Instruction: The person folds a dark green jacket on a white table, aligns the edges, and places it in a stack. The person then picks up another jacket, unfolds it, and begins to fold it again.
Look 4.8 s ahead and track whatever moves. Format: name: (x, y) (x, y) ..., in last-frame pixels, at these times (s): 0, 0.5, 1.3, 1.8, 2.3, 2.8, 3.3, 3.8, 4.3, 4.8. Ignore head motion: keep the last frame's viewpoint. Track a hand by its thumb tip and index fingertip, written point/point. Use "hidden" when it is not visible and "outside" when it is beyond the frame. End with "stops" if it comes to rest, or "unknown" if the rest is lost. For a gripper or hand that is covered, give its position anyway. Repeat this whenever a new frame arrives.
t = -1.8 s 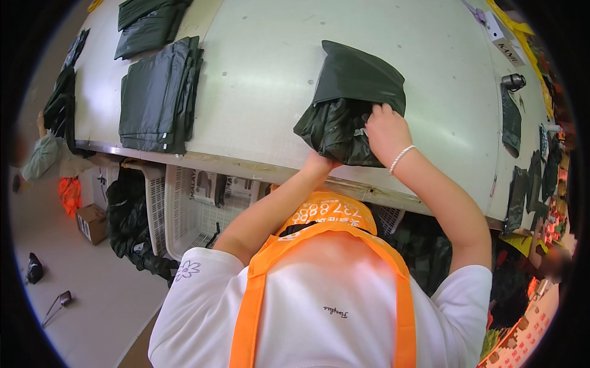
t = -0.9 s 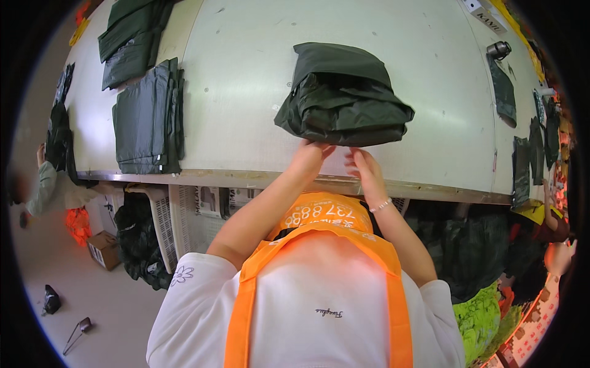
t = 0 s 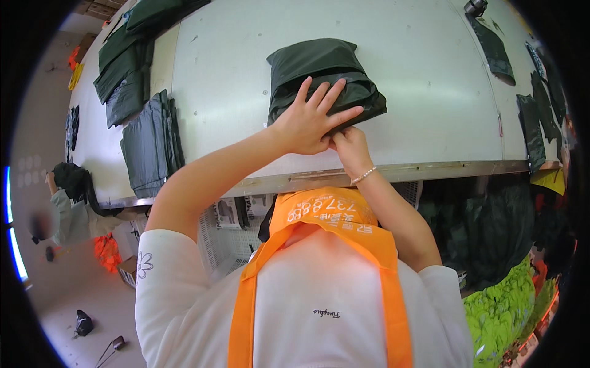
dark green zip pouch with printed label side: (313, 61) (312, 51) (323, 71) (327, 70) (321, 75) (335, 101) (326, 122) (310, 128) (311, 128) (319, 131)
folded dark green rain garment: (330, 99) (340, 83) (340, 102) (342, 103) (348, 86) hidden hidden hidden hidden hidden
left hand: (333, 131)/(363, 109) (337, 92)/(371, 72) (354, 123)/(360, 116) (353, 105)/(373, 98) (361, 109)/(371, 96) (375, 151)/(379, 141) (366, 126)/(376, 101) (335, 120)/(333, 91) (338, 104)/(341, 85) (325, 85)/(321, 77)
right hand: (333, 131)/(325, 129) (355, 112)/(357, 106) (385, 123)/(391, 117) (333, 140)/(333, 138) (341, 139)/(340, 138) (382, 157)/(381, 155) (387, 122)/(393, 109) (346, 96)/(346, 97) (353, 107)/(352, 103) (333, 78)/(330, 76)

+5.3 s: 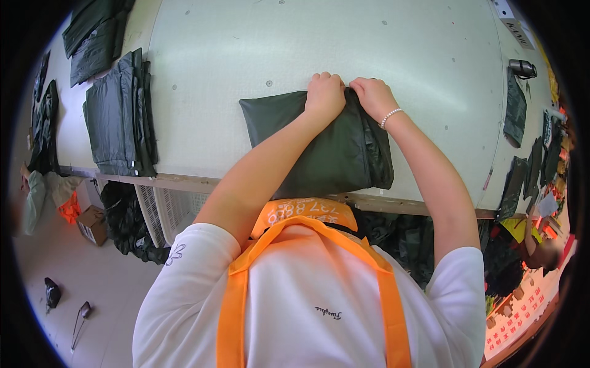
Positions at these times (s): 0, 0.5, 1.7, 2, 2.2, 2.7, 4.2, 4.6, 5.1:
dark green zip pouch with printed label side: (321, 145) (321, 145) (321, 140) (320, 139) (318, 138) (321, 137) (320, 136) (321, 135) (313, 134)
left hand: (341, 88)/(339, 86) (340, 85)/(336, 84) (345, 80)/(341, 81) (349, 82)/(341, 82) (370, 111)/(342, 89) (371, 106)/(342, 95) (372, 105)/(348, 93) (373, 105)/(348, 91) (364, 132)/(344, 80)
right hand: (355, 87)/(353, 86) (356, 89)/(355, 88) (369, 113)/(367, 111) (369, 130)/(370, 124) (367, 137)/(389, 120) (379, 160)/(385, 157) (369, 126)/(367, 122) (369, 187)/(371, 182) (362, 167)/(384, 152)

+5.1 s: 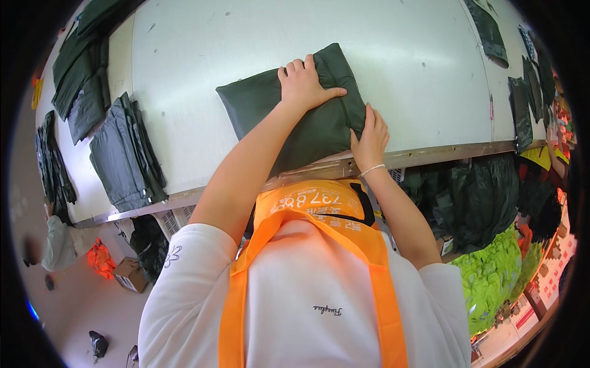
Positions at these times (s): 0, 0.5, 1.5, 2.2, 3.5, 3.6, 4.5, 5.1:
dark green zip pouch with printed label side: (295, 112) (296, 109) (324, 146) (272, 236) hidden hidden hidden hidden
dark green hooded rain jacket: hidden hidden hidden hidden (416, 202) (415, 200) (428, 198) (434, 207)
left hand: (342, 94)/(305, 56) (341, 89)/(307, 54) (364, 183)/(362, 158) (277, 268)/(265, 267) (434, 145)/(441, 125) (434, 145)/(442, 127) (433, 147)/(442, 131) (434, 146)/(444, 132)
right hand: (355, 129)/(368, 105) (354, 114)/(353, 115) (400, 131)/(378, 136) (291, 214)/(297, 190) (411, 197)/(410, 196) (412, 196)/(411, 195) (432, 209)/(431, 212) (452, 224)/(448, 229)

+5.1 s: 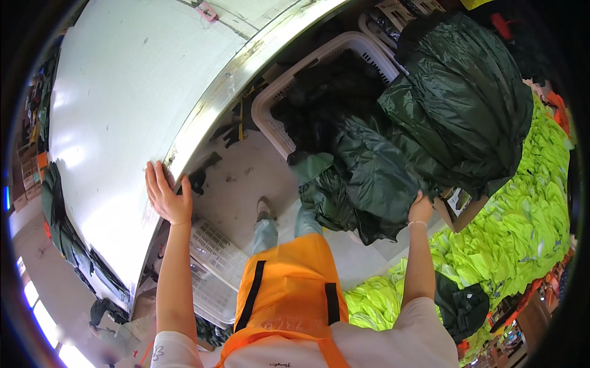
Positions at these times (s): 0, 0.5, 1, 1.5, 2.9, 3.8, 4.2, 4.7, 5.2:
dark green hooded rain jacket: (371, 182) (312, 278) (201, 362) (118, 331) (134, 343) outside outside (56, 275) (114, 174)
left hand: (182, 175)/(158, 161) (244, 202)/(228, 181) (205, 319)/(201, 314) (110, 345)/(102, 356) (153, 327)/(145, 331) (183, 331)/(180, 328) (131, 360)/(130, 356) unknown
right hand: (417, 190)/(418, 198) (262, 328)/(281, 326) outside (97, 300)/(89, 268) unknown

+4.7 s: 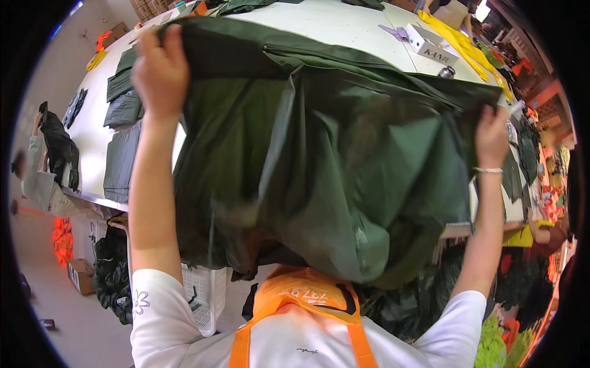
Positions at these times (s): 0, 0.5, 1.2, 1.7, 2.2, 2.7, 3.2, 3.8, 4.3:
dark green hooded rain jacket: (327, 156) (327, 162) (323, 164) (325, 153) (315, 158) (305, 166) (314, 159) stops
left hand: (176, 30)/(162, 33) (256, 105)/(249, 107) (298, 205)/(285, 206) (309, 167)/(323, 164) (322, 196)/(323, 198) (342, 174)/(339, 175) (299, 163)/(286, 143) (310, 142)/(305, 132) (329, 198)/(333, 185)
right hand: (484, 107)/(494, 109) (381, 116)/(387, 118) (357, 189)/(351, 190) (360, 144)/(345, 147) (369, 157)/(374, 146) (325, 194)/(323, 196) (394, 169)/(381, 159) (381, 134)/(384, 137) (379, 127)/(384, 123)

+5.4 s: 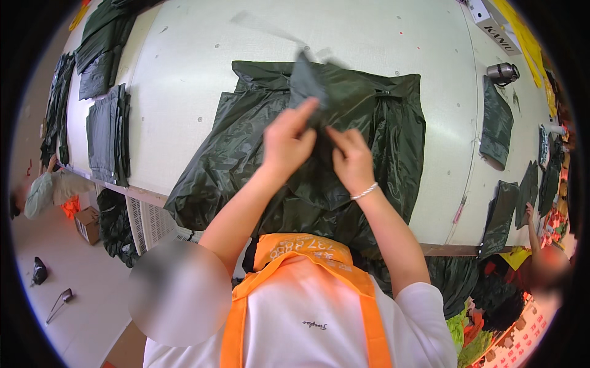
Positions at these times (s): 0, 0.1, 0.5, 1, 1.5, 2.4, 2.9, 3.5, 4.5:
left hand: (305, 128)/(307, 104) (330, 139)/(341, 120) (339, 155)/(343, 138) (322, 179)/(325, 167) (321, 165)/(326, 153) (327, 136)/(330, 124) (323, 138)/(329, 127) (325, 121)/(327, 114) (305, 69)/(313, 60)
right hand: (342, 147)/(337, 133) (332, 157)/(328, 146) (335, 207)/(333, 186) (338, 151)/(346, 150) (331, 147)/(334, 145) (337, 124)/(339, 121) (339, 91)/(334, 90) (341, 130)/(341, 120) (338, 107)/(339, 106)

